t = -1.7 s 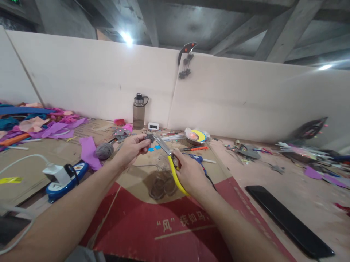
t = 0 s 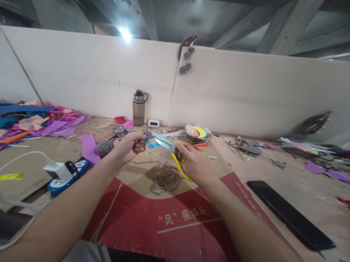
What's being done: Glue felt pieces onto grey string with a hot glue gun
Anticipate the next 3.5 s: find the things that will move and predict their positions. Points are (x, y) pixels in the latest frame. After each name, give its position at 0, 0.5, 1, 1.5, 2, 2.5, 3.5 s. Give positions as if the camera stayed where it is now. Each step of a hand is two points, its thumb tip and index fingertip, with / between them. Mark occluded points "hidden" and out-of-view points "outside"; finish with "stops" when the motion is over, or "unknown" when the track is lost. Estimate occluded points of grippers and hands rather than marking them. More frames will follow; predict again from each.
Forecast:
yellow-handled scissors: (173, 150) (172, 151) (169, 152) (171, 149) (171, 152) (171, 152) (179, 145)
left hand: (146, 138)/(139, 140) (145, 138)/(136, 140) (141, 139)/(134, 139) (145, 138)/(141, 139) (146, 137)/(147, 138) (146, 135)/(148, 137) (153, 137)/(154, 136)
right hand: (180, 155)/(176, 149) (180, 156)/(175, 152) (178, 156)/(171, 148) (175, 159)/(170, 150) (178, 159)/(172, 150) (178, 159)/(173, 149) (171, 152)/(173, 149)

